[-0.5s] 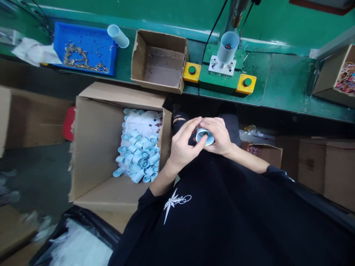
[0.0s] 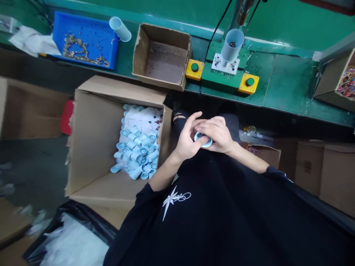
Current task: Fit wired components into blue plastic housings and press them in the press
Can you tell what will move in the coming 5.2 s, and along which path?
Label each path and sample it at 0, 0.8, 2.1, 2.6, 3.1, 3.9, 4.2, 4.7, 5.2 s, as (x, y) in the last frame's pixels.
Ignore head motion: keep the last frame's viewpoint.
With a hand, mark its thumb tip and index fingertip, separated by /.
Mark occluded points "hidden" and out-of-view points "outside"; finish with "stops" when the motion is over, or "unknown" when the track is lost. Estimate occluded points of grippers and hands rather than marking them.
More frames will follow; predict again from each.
light blue plastic housing: (203, 140) (225, 115) hidden (302, 77) stops
light blue plastic housing: hidden hidden hidden hidden hidden (205, 147) (209, 150) (215, 151) (219, 153)
small component with red and yellow wires: hidden hidden hidden hidden hidden (192, 132) (197, 135) (197, 137) (191, 142)
left hand: (211, 138)/(203, 112) (213, 128)/(212, 120) (149, 138)/(147, 137) (154, 125)/(149, 124) unknown
right hand: (196, 142)/(194, 131) (233, 105)/(202, 111) unknown

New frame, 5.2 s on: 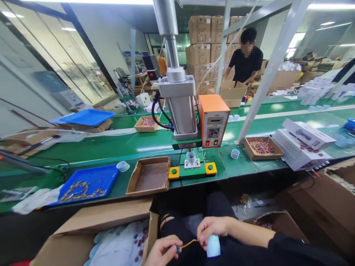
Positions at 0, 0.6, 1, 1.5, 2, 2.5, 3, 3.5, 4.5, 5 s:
light blue plastic housing: (213, 246) (199, 206) (196, 209) (195, 210) (195, 211) (195, 212) (196, 209) (196, 211) (195, 217) (193, 219)
small component with red and yellow wires: (181, 248) (179, 234) (184, 234) (179, 227) (180, 231) (177, 234) (180, 231) (182, 233) (191, 235) (189, 226)
left hand: (174, 249)/(181, 250) (181, 239)/(183, 229) (187, 236)/(187, 228) (182, 229)/(181, 224) (184, 231)/(182, 229) (183, 229)/(180, 234) (185, 228)/(182, 229) (186, 231)/(183, 232) (194, 239)/(195, 233) (191, 224)/(193, 223)
right hand: (201, 244)/(200, 244) (195, 223)/(190, 202) (191, 225)/(188, 204) (191, 225)/(187, 205) (190, 224)/(186, 204) (190, 224)/(185, 205) (190, 220)/(188, 202) (191, 219)/(189, 204) (190, 230)/(186, 211) (189, 230)/(184, 215)

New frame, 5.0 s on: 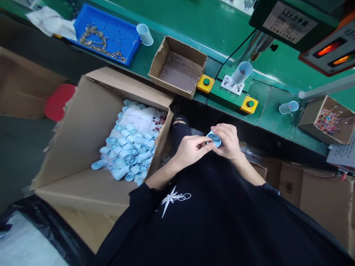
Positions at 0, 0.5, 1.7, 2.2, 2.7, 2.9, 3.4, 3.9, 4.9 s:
light blue plastic housing: (214, 139) (212, 138) (228, 128) (274, 115) stops
light blue plastic housing: hidden hidden hidden hidden hidden hidden (162, 129) (212, 157) (209, 138)
small component with red and yellow wires: hidden hidden hidden hidden hidden hidden (152, 127) (198, 141) (199, 146)
left hand: (214, 143)/(213, 142) (214, 138)/(214, 137) (209, 144)/(214, 133) (154, 125)/(152, 125) (154, 128)/(151, 128) (156, 132)/(156, 133) (155, 129)/(157, 127) (193, 139)/(197, 133) (199, 145)/(201, 147)
right hand: (206, 144)/(209, 132) (206, 141)/(207, 130) (220, 133)/(229, 119) (267, 112)/(290, 108) (287, 139)/(294, 135) (270, 135)/(278, 129) (215, 138)/(215, 133) (209, 156)/(199, 138) (207, 144)/(206, 131)

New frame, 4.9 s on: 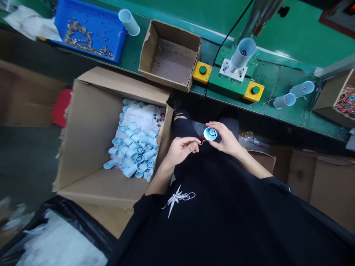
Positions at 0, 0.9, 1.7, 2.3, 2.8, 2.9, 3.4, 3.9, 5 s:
light blue plastic housing: (210, 134) (207, 138) (209, 136) (209, 139) (211, 139) (212, 138) (210, 142) stops
small component with red and yellow wires: (199, 143) (203, 141) (201, 139) (202, 138) (204, 140) (206, 140) (207, 141) (206, 140) hidden
left hand: (199, 143)/(201, 144) (207, 144)/(209, 140) (206, 140)/(207, 139) (207, 140)/(208, 136) (210, 142)/(209, 136) (211, 143)/(211, 137) (211, 142)/(209, 140) (211, 141)/(209, 139) (210, 138)/(208, 137)
right hand: (209, 140)/(206, 126) (205, 143)/(203, 130) (205, 141)/(210, 131) (204, 144)/(206, 134) (204, 143)/(209, 130) (205, 141)/(210, 130) (203, 144)/(206, 135) (205, 142)/(206, 130) (206, 142)/(202, 133)

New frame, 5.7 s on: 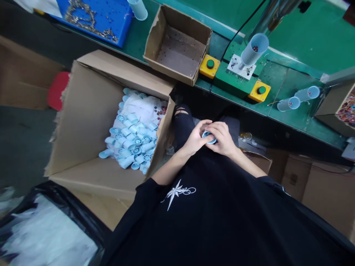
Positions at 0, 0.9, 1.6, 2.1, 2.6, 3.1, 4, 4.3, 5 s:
light blue plastic housing: (209, 137) (202, 131) (230, 122) (290, 104) (293, 104) (297, 104) stops
light blue plastic housing: hidden hidden hidden hidden hidden (147, 134) (216, 149) (223, 141) (222, 132)
small component with red and yellow wires: hidden hidden hidden hidden hidden hidden (205, 132) (204, 133) (195, 134)
left hand: (215, 136)/(211, 122) (205, 131)/(203, 121) (195, 129)/(190, 112) (162, 128)/(158, 126) (167, 124)/(163, 122) (149, 125)/(152, 127) (206, 134)/(208, 121) (201, 136)/(201, 139) (195, 136)/(198, 133)
right hand: (203, 140)/(203, 130) (214, 136)/(211, 139) (222, 133)/(232, 115) (273, 105)/(294, 94) (271, 104)/(285, 98) (244, 111)/(244, 108) (211, 142)/(204, 141) (224, 129)/(218, 133) (221, 142)/(220, 122)

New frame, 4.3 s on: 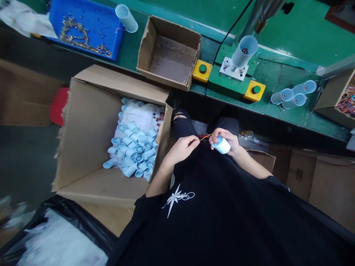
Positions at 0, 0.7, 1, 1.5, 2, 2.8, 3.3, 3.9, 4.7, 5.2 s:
light blue plastic housing: (221, 145) (220, 135) (219, 137) (215, 140) (213, 141) (211, 140) (206, 144) (204, 135) (275, 99) (273, 100)
small component with red and yellow wires: (202, 138) (192, 140) (194, 150) (199, 146) (206, 144) hidden hidden hidden hidden hidden
left hand: (199, 140)/(200, 144) (192, 143)/(195, 139) (196, 156)/(200, 149) (204, 149)/(205, 145) (210, 148)/(212, 143) (209, 140)/(210, 139) (211, 145)/(205, 127) (210, 137)/(206, 123) unknown
right hand: (221, 133)/(216, 136) (219, 146)/(217, 125) (214, 149)/(213, 128) (212, 145)/(210, 136) (210, 146)/(208, 136) (206, 145)/(203, 134) (202, 151)/(200, 137) (202, 146)/(200, 135) (261, 109)/(276, 96) (260, 112)/(281, 95)

